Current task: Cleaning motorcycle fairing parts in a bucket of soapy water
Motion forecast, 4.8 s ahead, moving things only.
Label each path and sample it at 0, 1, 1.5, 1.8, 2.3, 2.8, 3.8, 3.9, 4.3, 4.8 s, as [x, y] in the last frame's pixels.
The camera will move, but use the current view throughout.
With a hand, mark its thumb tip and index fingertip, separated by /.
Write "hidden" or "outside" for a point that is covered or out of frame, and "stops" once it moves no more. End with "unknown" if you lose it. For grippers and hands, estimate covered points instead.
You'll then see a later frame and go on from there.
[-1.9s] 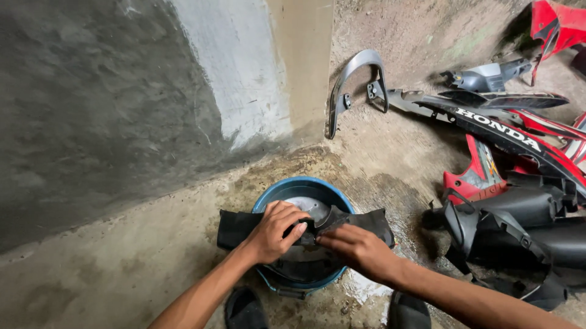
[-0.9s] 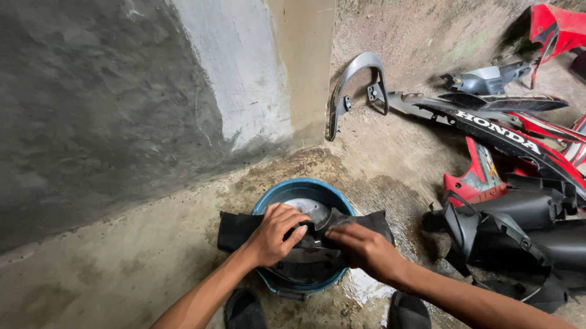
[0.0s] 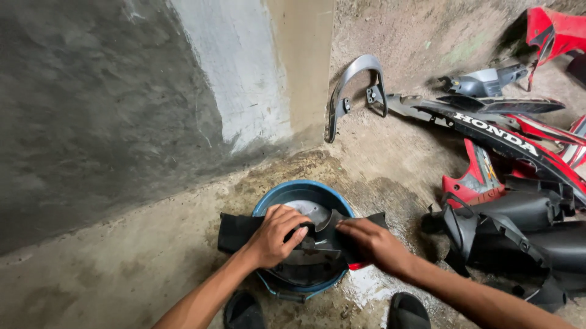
right hand: [347, 255]/[338, 228] [347, 243]/[338, 224] [350, 254]/[337, 225] [339, 253]/[326, 240] [339, 255]/[326, 239] [339, 256]/[326, 241] [336, 261]/[318, 248] [341, 259]/[325, 242] [340, 263]/[324, 247] [342, 269]/[330, 242]

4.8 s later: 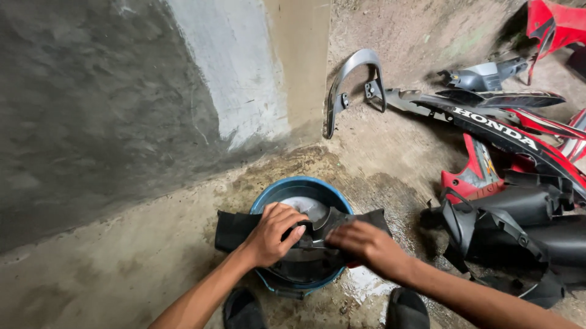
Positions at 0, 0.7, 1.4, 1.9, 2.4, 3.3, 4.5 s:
right hand: [340, 265]/[328, 239] [338, 252]/[327, 231] [354, 237]/[341, 218] [348, 236]/[336, 217] [348, 232]/[338, 217] [340, 239]/[330, 215] [317, 234]/[329, 212]

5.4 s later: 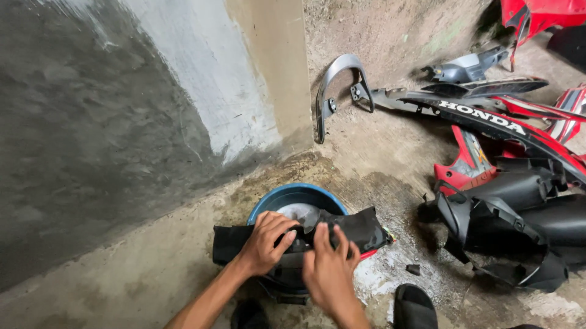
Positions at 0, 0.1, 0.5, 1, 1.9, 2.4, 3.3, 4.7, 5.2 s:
right hand: [309, 254]/[318, 225] [315, 237]/[325, 212] [305, 252]/[321, 230] [305, 244]/[322, 223] [313, 219]/[319, 216] [313, 218]/[321, 215] [310, 236]/[323, 222] [298, 257]/[310, 233] [294, 261]/[312, 235]

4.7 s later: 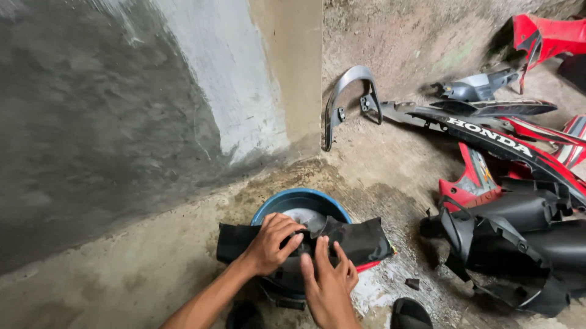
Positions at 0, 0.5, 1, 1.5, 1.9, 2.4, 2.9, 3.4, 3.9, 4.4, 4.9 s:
right hand: [303, 261]/[316, 238] [298, 264]/[317, 240] [307, 264]/[319, 242] [314, 261]/[325, 241] [320, 240]/[331, 226] [318, 235]/[331, 222] [323, 227]/[323, 230] [322, 227]/[333, 221] [325, 224]/[328, 227] [322, 224]/[326, 222] [314, 226]/[326, 218]

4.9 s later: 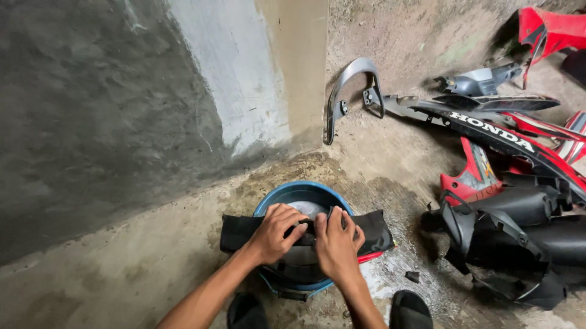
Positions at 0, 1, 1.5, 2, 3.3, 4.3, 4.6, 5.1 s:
small gray sandpaper piece: hidden hidden hidden hidden [351, 232] [355, 237] [345, 238] [327, 239]
right hand: [319, 217]/[330, 210] [304, 267]/[321, 240] [302, 271]/[316, 243] [307, 271]/[321, 244] [353, 251]/[350, 237] [356, 255]/[356, 238] [319, 263]/[320, 242] [326, 265]/[327, 245]

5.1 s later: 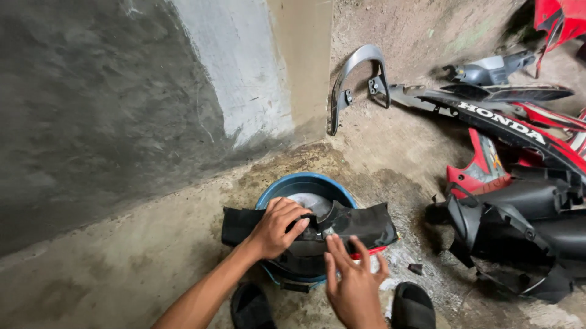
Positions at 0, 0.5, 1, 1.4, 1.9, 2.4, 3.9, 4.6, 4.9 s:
black plastic handlebar fairing: [309, 231] [308, 230] [308, 230] [309, 230] [309, 230] [311, 240] [310, 252] stops
small gray sandpaper piece: [328, 232] [337, 233] [351, 229] [352, 231] [352, 233] [353, 235] [346, 236] [358, 215] hidden
left hand: [307, 222]/[311, 217] [307, 222]/[310, 216] [306, 222]/[309, 216] [306, 221]/[309, 216] [305, 220]/[309, 214] [309, 240]/[312, 231] [308, 253]/[311, 242] stops
right hand: [326, 259]/[328, 238] [338, 261]/[337, 238] [353, 253]/[351, 234] [355, 259]/[353, 237] [360, 260]/[357, 239] [351, 259]/[352, 237] [338, 262]/[340, 240] [355, 232]/[355, 218] [344, 260]/[345, 240]

